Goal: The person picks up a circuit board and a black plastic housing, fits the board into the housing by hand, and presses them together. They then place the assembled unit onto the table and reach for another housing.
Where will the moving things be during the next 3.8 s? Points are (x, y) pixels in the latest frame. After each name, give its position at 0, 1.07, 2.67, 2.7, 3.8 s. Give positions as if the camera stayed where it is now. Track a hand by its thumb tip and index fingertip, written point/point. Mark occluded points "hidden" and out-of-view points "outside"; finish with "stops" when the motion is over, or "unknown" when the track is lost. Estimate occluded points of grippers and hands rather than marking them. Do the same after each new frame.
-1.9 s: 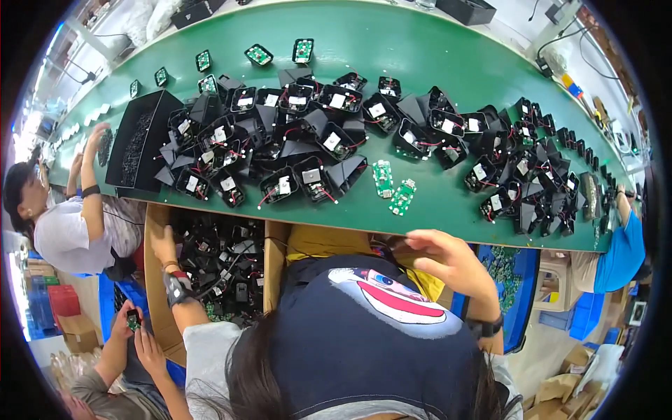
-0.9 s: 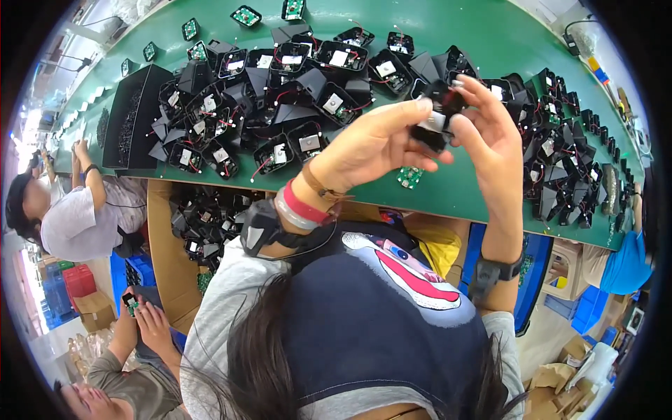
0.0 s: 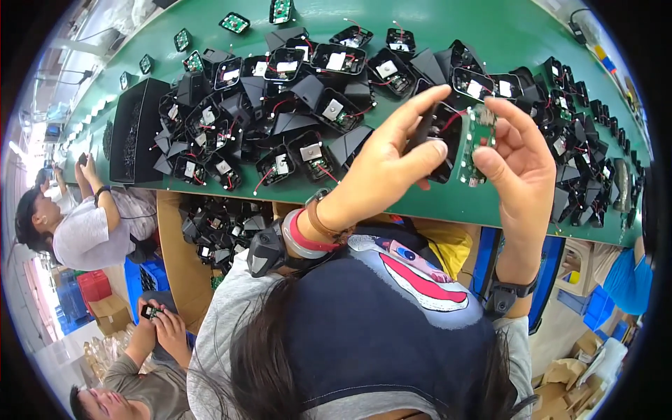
black plastic housing: (438, 142) (449, 168) (453, 176) stops
green circuit board: (478, 145) (474, 164) (478, 160) (478, 161) (472, 163)
left hand: (439, 149)/(438, 92) (457, 195)/(470, 127) (454, 183)/(478, 128) (455, 183)/(480, 130) (455, 186)/(479, 138)
right hand: (474, 156)/(485, 102) (471, 167)/(486, 123) (483, 169)/(489, 165) (483, 169)/(489, 165) (482, 168)/(490, 142)

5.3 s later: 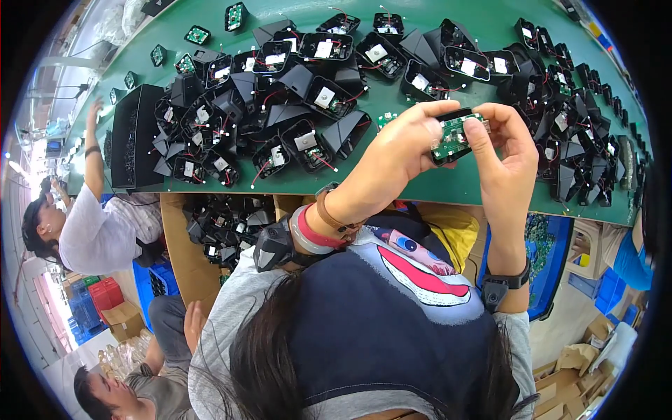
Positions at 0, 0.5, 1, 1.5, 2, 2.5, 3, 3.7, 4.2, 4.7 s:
black plastic housing: (455, 138) (436, 140) (446, 137) (459, 155) (464, 151) outside outside stops
green circuit board: (457, 136) (436, 139) (447, 133) (425, 66) (403, 22) outside outside stops
green circuit board: hidden hidden hidden hidden hidden (476, 111) (476, 111) (476, 111) (443, 105) (460, 130)
left hand: (437, 122)/(457, 109) (433, 148)/(451, 113) (440, 143)/(443, 100) (449, 158)/(466, 129) (449, 160)/(463, 130) outside outside (405, 192)/(421, 188) (433, 137)/(430, 101) (443, 148)/(446, 108)
right hand: (467, 124)/(474, 116) (460, 143)/(451, 114) (456, 147)/(459, 110) (467, 161)/(480, 132) (475, 158)/(482, 135) (504, 191)/(504, 167) (535, 234)/(546, 245) (499, 174)/(510, 172) (505, 187)/(515, 181) (544, 243)/(544, 239)

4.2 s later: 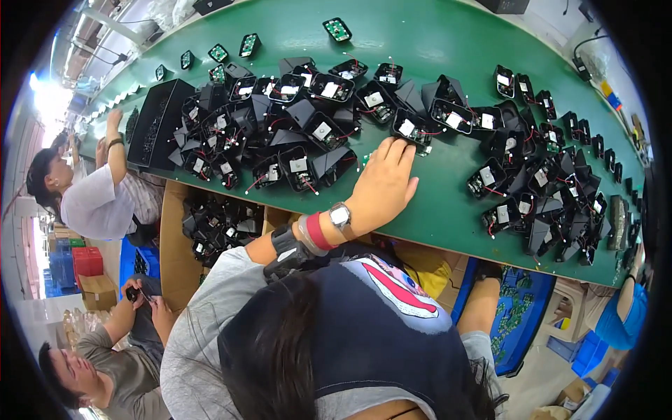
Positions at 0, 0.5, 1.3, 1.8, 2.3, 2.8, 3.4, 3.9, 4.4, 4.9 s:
black plastic housing: (504, 82) (504, 82) (504, 82) (507, 75) (365, 117) (354, 138) (373, 130) (405, 145) (402, 174) (412, 192)
green circuit board: (368, 161) (368, 161) (368, 161) (368, 161) (368, 161) (374, 186) (456, 150) (433, 146) (417, 156) (418, 159)
handful of green circuit boards: hidden (517, 304) (430, 169) stops
green circuit board: (418, 149) (432, 173) (428, 197) (399, 197) (399, 197) (399, 197) (399, 197) hidden hidden hidden
left hand: (414, 180)/(415, 147) (421, 191)/(428, 154) (408, 210)/(421, 197) (377, 202)/(389, 186) (332, 92)/(372, 88) (338, 135)/(359, 98) (385, 139)/(391, 143) (409, 165)/(416, 154) (424, 184)/(426, 140) (418, 181)/(433, 160)
right hand: (492, 242)/(502, 238) (523, 300)/(524, 297) (451, 166)/(453, 123) (501, 73)/(514, 66) (419, 146)/(455, 84) (377, 177)/(374, 150) (449, 149)/(477, 112) (425, 155)/(453, 105) (427, 164)/(436, 171) (428, 160)/(433, 148)

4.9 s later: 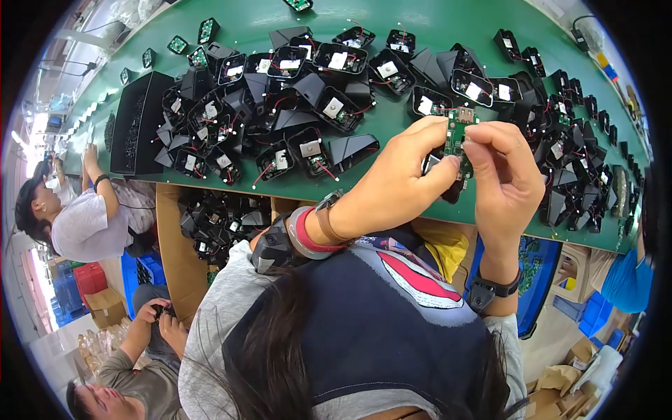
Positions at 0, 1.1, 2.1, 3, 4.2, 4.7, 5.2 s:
black plastic housing: (445, 173) (457, 185) (448, 189) (448, 163) (438, 157) (442, 74) (364, 6)
green circuit board: (460, 142) (466, 148) (459, 161) (458, 165) (438, 155) (444, 76) (364, 5)
black plastic housing: (507, 44) (507, 44) (507, 44) (507, 44) (507, 44) (507, 44) (479, 25)
left hand: (456, 164)/(468, 140) (462, 183)/(476, 121) (445, 190)/(473, 147) (457, 194)/(466, 126) (430, 163)/(444, 112) (421, 149)/(392, 78) (389, 207)/(409, 169)
right hand: (467, 141)/(473, 129) (479, 164)/(506, 143) (471, 169)/(494, 138) (462, 159)/(464, 139) (438, 166)/(449, 123) (460, 88)/(451, 45) outside

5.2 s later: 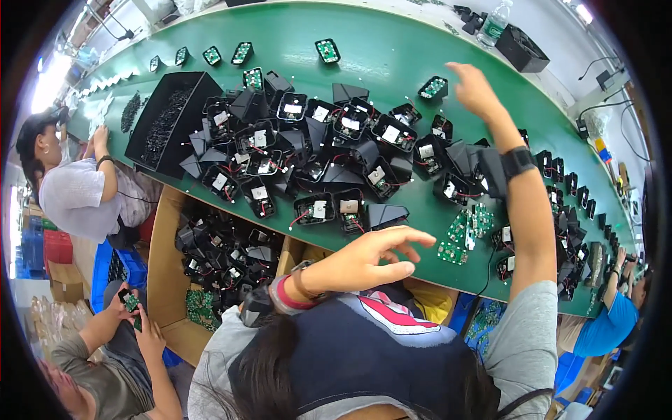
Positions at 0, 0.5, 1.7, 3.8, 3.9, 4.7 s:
black plastic housing: (501, 126) (493, 114) (438, 235) (461, 250) (461, 251) (461, 238)
green circuit board: hidden hidden (476, 249) (479, 232) stops
left hand: (412, 271)/(431, 242) (439, 232)/(455, 218) (450, 217)/(464, 206) (468, 249)/(484, 215) (469, 250)/(485, 215) (465, 243)/(487, 214)
right hand: (459, 84)/(449, 65) (496, 128)/(500, 92) (474, 265)/(484, 239) (478, 245)/(484, 237) (481, 245)/(487, 237) (476, 244)/(485, 242)

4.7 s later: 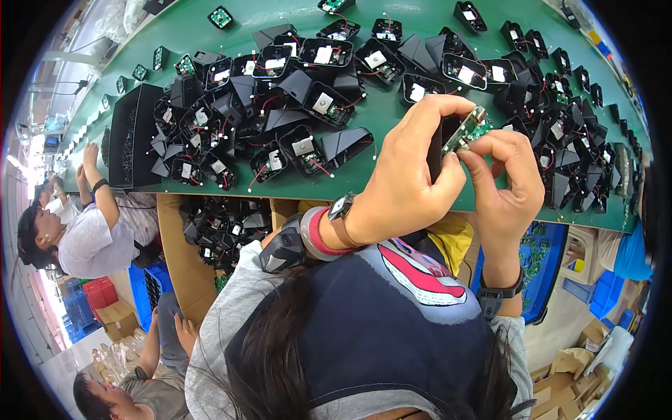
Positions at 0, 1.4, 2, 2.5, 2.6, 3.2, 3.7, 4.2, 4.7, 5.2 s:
black plastic housing: (441, 147) hidden (435, 164) (435, 166) (433, 167) (431, 155) (429, 152) (430, 144) (419, 150) outside
green circuit board: (464, 130) hidden (454, 154) (452, 154) (448, 154) (442, 152) (434, 151) (429, 143) (419, 148) outside
left hand: (445, 153)/(464, 108) (444, 169)/(465, 138) (434, 173)/(457, 141) (428, 117)/(443, 126) (431, 120)/(440, 134) (441, 119)/(453, 117) (432, 152)/(452, 105) (430, 142)/(442, 83) (418, 152)/(411, 74) (403, 158)/(380, 80)
right hand: (465, 152)/(474, 147) (465, 160)/(472, 160) (451, 170)/(469, 140) (467, 147)/(467, 140) (461, 147)/(460, 138) (451, 146)/(463, 128) (444, 142)/(456, 116) (447, 153)/(448, 122) (423, 168)/(414, 143) outside

